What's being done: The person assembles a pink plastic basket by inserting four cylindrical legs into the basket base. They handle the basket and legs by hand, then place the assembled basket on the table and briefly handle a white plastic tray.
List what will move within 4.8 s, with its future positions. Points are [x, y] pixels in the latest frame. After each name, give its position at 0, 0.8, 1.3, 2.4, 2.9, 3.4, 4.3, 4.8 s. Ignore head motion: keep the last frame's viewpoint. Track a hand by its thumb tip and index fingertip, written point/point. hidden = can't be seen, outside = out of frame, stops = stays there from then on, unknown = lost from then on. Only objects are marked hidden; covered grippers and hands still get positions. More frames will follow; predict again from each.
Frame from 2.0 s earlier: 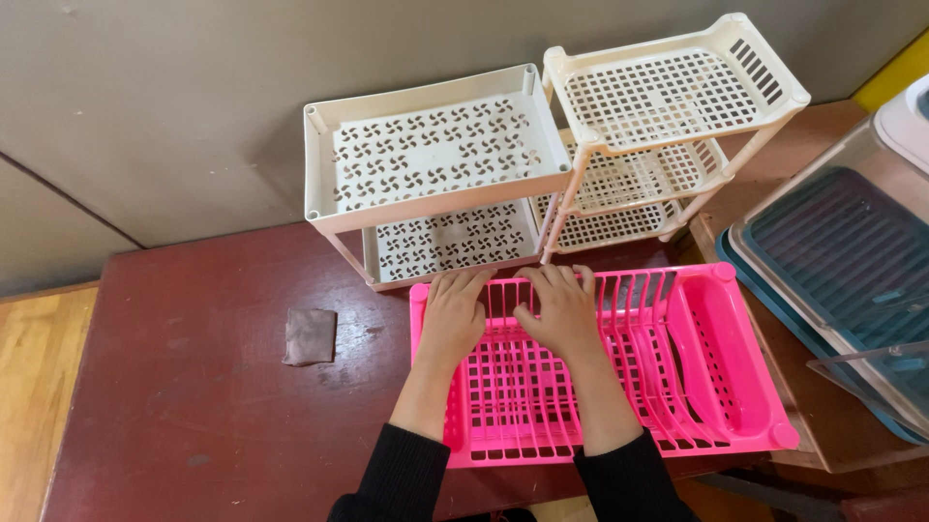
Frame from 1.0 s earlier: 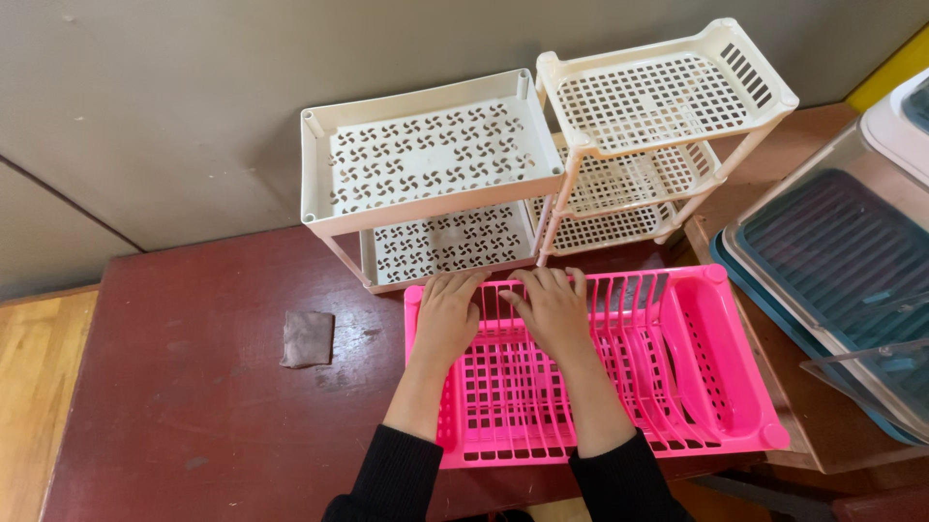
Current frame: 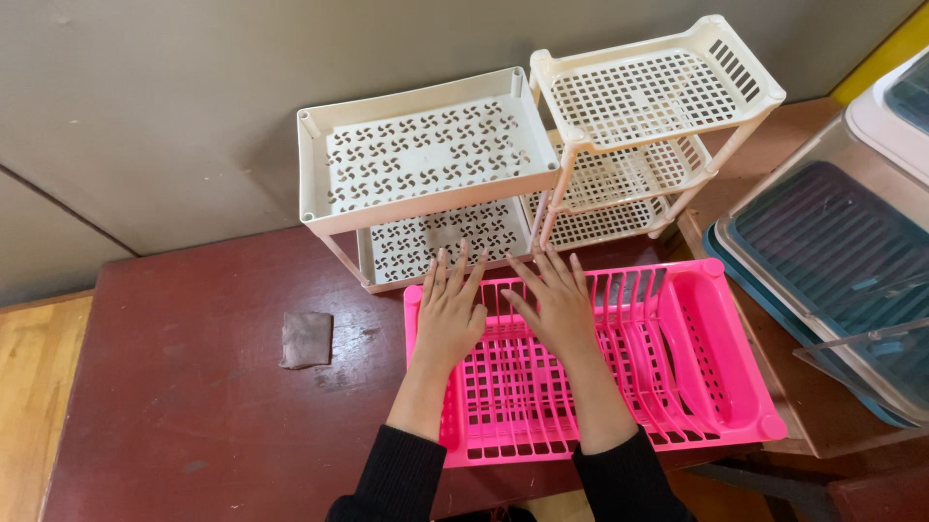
pink plastic basket: [586, 362] [580, 379] [533, 378] [473, 370] [465, 380] [467, 402] [440, 427] [443, 413]
left hand: [476, 304]/[483, 253] [469, 311]/[478, 264] [420, 315]/[428, 269] [360, 316]/[367, 274] [354, 316]/[355, 281] [314, 326]/[286, 310] [275, 360]/[252, 368] [282, 351]/[263, 351]
right hand: [505, 294]/[511, 255] [498, 304]/[507, 264] [451, 308]/[459, 270] [393, 308]/[398, 269] [402, 298]/[415, 265] [434, 298]/[470, 274] [492, 342]/[584, 304] [576, 309]/[596, 293]

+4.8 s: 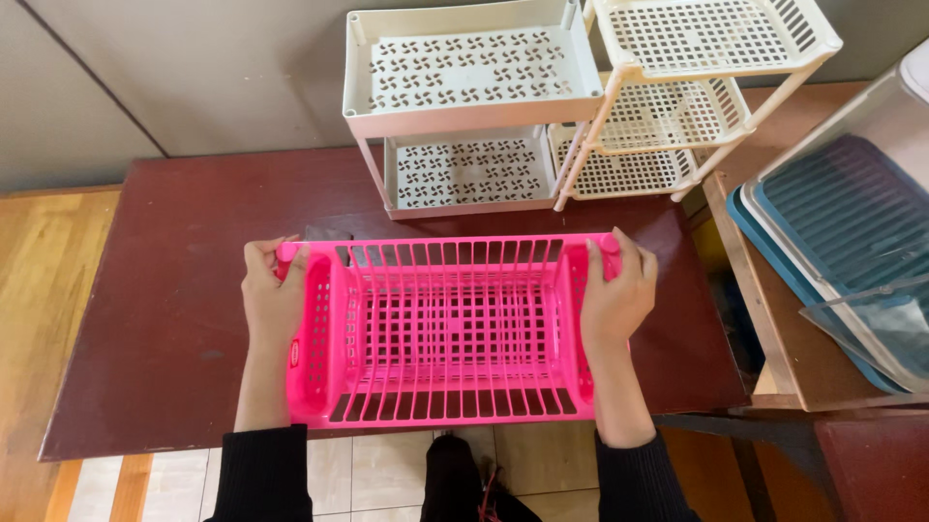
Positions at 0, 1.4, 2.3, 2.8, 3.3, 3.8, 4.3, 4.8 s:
pink plastic basket: [450, 331] [459, 314] stops
left hand: [303, 247]/[283, 246] [319, 226]/[304, 229] [415, 250]/[414, 210] [454, 240]/[453, 211] stops
right hand: [594, 245]/[617, 231] [588, 234]/[614, 227] [590, 233]/[609, 221] [583, 235]/[609, 219] [589, 234]/[603, 217] [588, 232]/[605, 215] [588, 239]/[597, 209] [590, 234]/[603, 217]

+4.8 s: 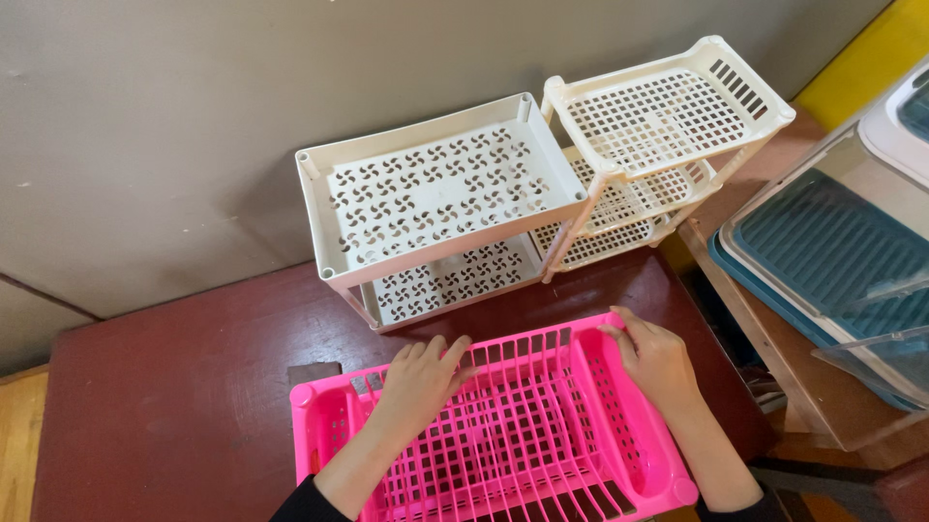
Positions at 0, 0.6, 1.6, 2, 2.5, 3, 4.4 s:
pink plastic basket: [486, 434] [488, 435] [474, 434] [473, 435] [470, 434] [477, 432] [468, 445]
left hand: [472, 368]/[463, 337] [473, 368]/[464, 338] [463, 374]/[458, 342] [458, 363]/[455, 345] [425, 345]/[416, 355] [425, 343]/[408, 360] [540, 430]/[524, 360]
right hand: [608, 330]/[617, 309] [612, 319]/[628, 313] [591, 361]/[591, 341] [586, 372]/[586, 343] [590, 367]/[585, 343] [605, 356]/[589, 340] [647, 443]/[680, 498]

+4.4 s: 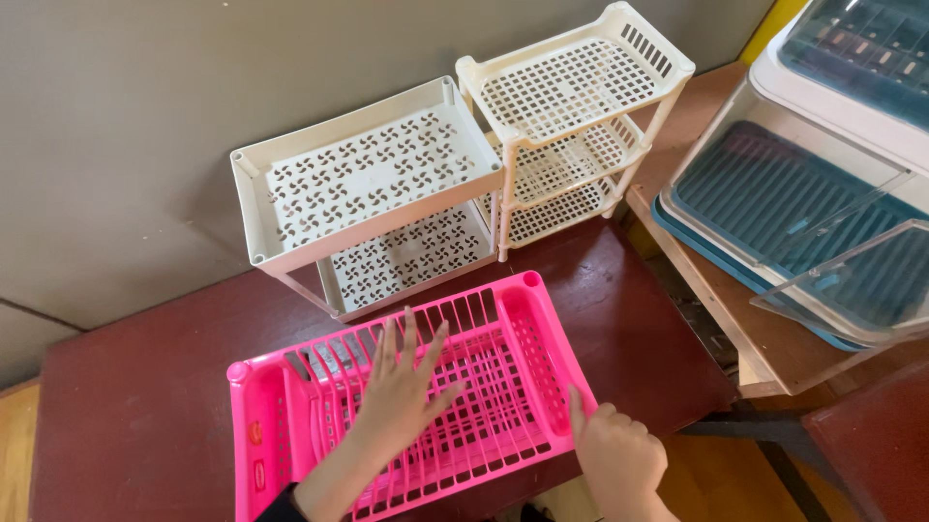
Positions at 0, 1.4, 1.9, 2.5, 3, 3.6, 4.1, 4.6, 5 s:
small round pink cap: hidden [595, 419] [594, 421] [614, 389] [547, 374] [602, 406] hidden hidden hidden
left hand: [468, 385]/[451, 322] [513, 420]/[495, 359] [513, 421]/[494, 356] [545, 389]/[550, 389] [512, 343]/[517, 335] [609, 399]/[604, 375] [573, 405]/[567, 369] [567, 432]/[543, 391] [579, 453]/[562, 407]
right hand: [576, 391]/[606, 438] [595, 438]/[589, 402] [591, 439]/[589, 404] [612, 407]/[603, 373] [550, 392]/[540, 353] [602, 396]/[587, 381] [702, 356]/[715, 310] [648, 343]/[640, 328] [548, 346]/[556, 313]

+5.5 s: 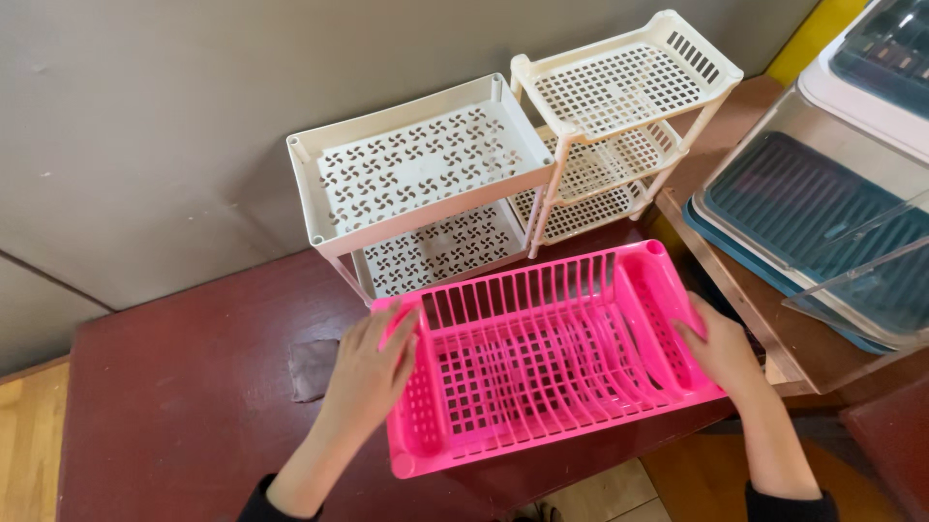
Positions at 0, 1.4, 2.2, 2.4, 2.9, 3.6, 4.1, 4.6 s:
pink plastic basket: [549, 357] [565, 359] [561, 357] [562, 356] [567, 354] [567, 354] [565, 354] [571, 348]
left hand: [418, 351]/[416, 310] [409, 312]/[391, 304] [425, 367]/[421, 331] [436, 431]/[426, 386] [441, 469]/[422, 460] [424, 365]/[430, 319] [410, 426]/[430, 410] [436, 432]/[454, 415]
right hand: [675, 323]/[689, 291] [541, 331]/[537, 297] [537, 331]/[535, 299] [537, 332]/[535, 299] [539, 334]/[537, 301] [541, 333]/[536, 304] [530, 458]/[505, 389] [560, 426]/[526, 394]

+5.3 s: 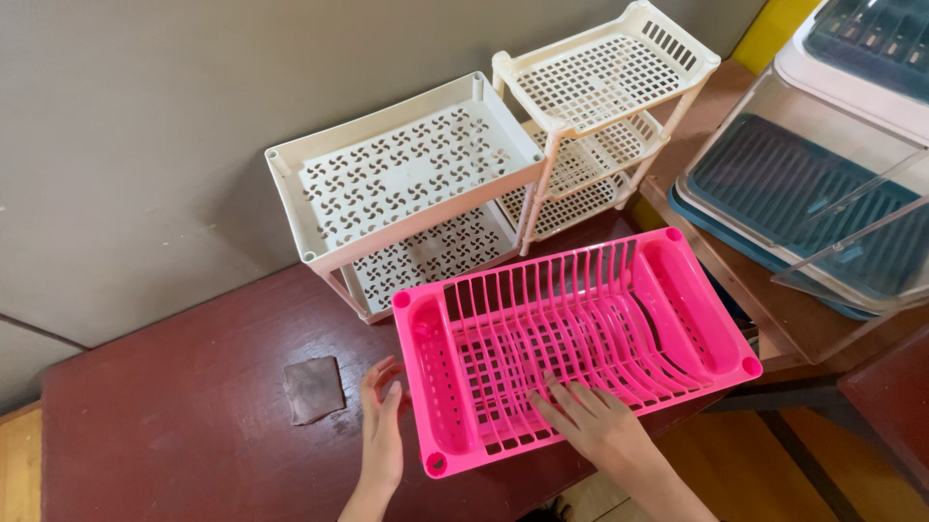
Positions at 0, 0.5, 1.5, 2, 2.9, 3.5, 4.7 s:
pink plastic basket: [569, 349] [570, 349] [535, 343] [547, 351] [538, 374] [540, 368] [555, 375]
left hand: [392, 389]/[388, 363] [579, 456]/[585, 412] [652, 383]/[649, 382] [629, 418]/[639, 408] [676, 300]/[661, 264] [650, 291]/[634, 285] [658, 298]/[645, 290]
right hand: [576, 425]/[539, 390] [694, 398]/[762, 368] [665, 369]/[667, 363] [684, 438]/[670, 400] [654, 311]/[649, 285] [666, 309]/[664, 283] [659, 301]/[654, 282]

